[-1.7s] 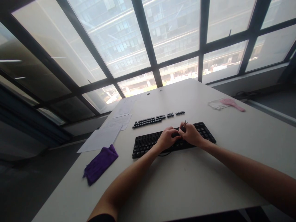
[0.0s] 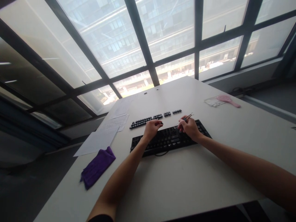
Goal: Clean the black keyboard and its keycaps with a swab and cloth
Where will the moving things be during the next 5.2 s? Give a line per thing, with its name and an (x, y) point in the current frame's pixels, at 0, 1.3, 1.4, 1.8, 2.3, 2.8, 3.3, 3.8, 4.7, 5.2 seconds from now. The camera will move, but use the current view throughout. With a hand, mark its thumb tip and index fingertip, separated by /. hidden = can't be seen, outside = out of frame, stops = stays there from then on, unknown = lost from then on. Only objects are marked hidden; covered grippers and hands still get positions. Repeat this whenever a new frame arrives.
wire keycap puller: (186, 120) (186, 118) (183, 118) (181, 120) (179, 127) (179, 126) (181, 122) (183, 121) (182, 122) (186, 119)
black keycap: (161, 125) (160, 118) stops
black keycap: hidden hidden hidden hidden hidden hidden (177, 129) (168, 125) (164, 117) (164, 116)
left hand: (163, 125)/(163, 123) (162, 119)/(163, 118) (165, 119)/(166, 119) (175, 128)/(180, 127) (173, 131)/(177, 131) (178, 135)/(178, 133) (179, 134)/(179, 128) (170, 125)/(170, 122) (165, 118)/(165, 116) (166, 116)/(165, 115)
right hand: (180, 120)/(180, 122) (179, 119)/(179, 120) (179, 117)/(179, 119) (179, 122)/(181, 126) (178, 130)/(179, 132) (179, 128)/(179, 131) (179, 125)/(179, 125) (179, 123)/(181, 125) (179, 125)/(181, 127) (182, 122)/(184, 124)

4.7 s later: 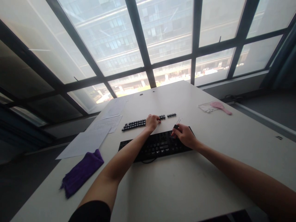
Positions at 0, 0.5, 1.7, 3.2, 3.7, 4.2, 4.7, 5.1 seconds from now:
black keycap: hidden hidden (175, 134) (174, 134) (161, 124) (162, 121) stops
left hand: (160, 121)/(160, 119) (160, 120)/(159, 119) (175, 137)/(176, 135) (174, 137)/(177, 134) (162, 124)/(162, 123) (163, 122)/(163, 122) (162, 119)/(162, 118) (171, 128)/(174, 128)
right hand: (173, 129)/(174, 132) (176, 127)/(178, 129) (176, 129)/(177, 132) (175, 129)/(178, 132) (175, 128)/(175, 132) (175, 128)/(175, 133) (176, 126)/(177, 130) (178, 127)/(180, 130)

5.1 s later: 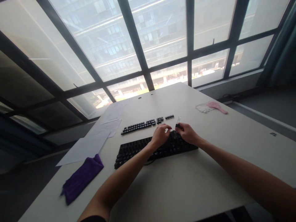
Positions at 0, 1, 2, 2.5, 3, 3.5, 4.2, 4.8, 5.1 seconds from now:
wire keycap puller: (178, 126) (171, 134) (175, 129) (178, 125) (178, 125) (178, 125) (179, 124) (178, 126) (176, 130)
black keycap: hidden hidden (172, 135) (172, 133) (164, 123) stops
left hand: (169, 130)/(172, 129) (169, 138)/(172, 138) (171, 139)/(172, 133) (170, 136)/(172, 133) (164, 125)/(165, 124) (164, 122)/(164, 122) (162, 121)/(163, 120) (173, 133)/(177, 133) (172, 135)/(175, 135)
right hand: (176, 128)/(178, 131) (173, 135)/(173, 138) (173, 131)/(173, 133) (175, 127)/(176, 130) (175, 127)/(175, 131) (174, 128)/(175, 132) (175, 125)/(176, 130) (177, 129)/(179, 133) (176, 134)/(177, 137)

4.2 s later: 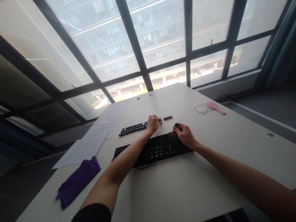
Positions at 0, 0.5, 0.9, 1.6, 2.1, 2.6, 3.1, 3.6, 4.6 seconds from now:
wire keycap puller: (177, 125) (175, 128) (174, 132) (177, 129) (175, 127) (176, 127) (182, 122) (181, 121) (176, 129)
black keycap: hidden hidden hidden (173, 136) (171, 134) (173, 135) (164, 124) (164, 121) (164, 121)
left hand: (161, 122)/(161, 121) (171, 134)/(175, 134) (169, 136)/(173, 137) (175, 139)/(174, 138) (173, 137)/(172, 132) (173, 138)/(176, 135) (165, 124)/(165, 123) (165, 121)/(165, 122) (173, 134)/(175, 135)
right hand: (173, 127)/(174, 131) (175, 131)/(177, 134) (174, 136)/(175, 138) (175, 131)/(176, 135) (173, 130)/(173, 131) (174, 130)/(175, 133) (178, 123)/(179, 127) (178, 123)/(179, 127) (176, 133)/(178, 135)

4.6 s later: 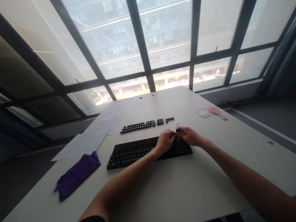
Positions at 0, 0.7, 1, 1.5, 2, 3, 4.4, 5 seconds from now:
wire keycap puller: (178, 130) (180, 132) (182, 129) (182, 128) (182, 128) (184, 128) stops
black keycap: hidden hidden (178, 136) (177, 135) (178, 134) (170, 125) (167, 121) (168, 121)
left hand: (175, 135)/(176, 136) (174, 139)/(178, 137) (177, 140)/(179, 137) (177, 137)/(178, 134) (178, 140)/(182, 137) (170, 126)/(170, 124) (167, 121)/(164, 121) (167, 122)/(165, 122)
right hand: (178, 133)/(180, 136) (180, 134)/(179, 138) (180, 131)/(181, 134) (180, 131)/(180, 133) (180, 130)/(181, 133) (181, 129)/(181, 134) stops

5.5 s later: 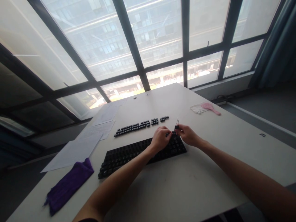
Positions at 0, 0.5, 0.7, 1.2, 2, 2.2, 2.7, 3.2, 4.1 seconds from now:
wire keycap puller: (177, 127) (174, 131) (172, 134) (177, 130) (178, 127) (177, 127) (183, 122) stops
black keycap: hidden hidden hidden (175, 137) (173, 134) (174, 134) (165, 127) (167, 124) (166, 120)
left hand: (171, 132)/(172, 134) (170, 134)/(171, 135) (170, 136)/(172, 136) (178, 142)/(176, 138) (172, 137)/(173, 132) (174, 138)/(177, 136) (166, 129)/(166, 125) (167, 124)/(168, 124) (167, 119)/(167, 118)
right hand: (176, 131)/(177, 133) (174, 134)/(176, 138) (175, 137)/(174, 140) (176, 132)/(177, 136) (175, 129)/(176, 132) (175, 130)/(176, 133) (179, 124)/(180, 128) stops

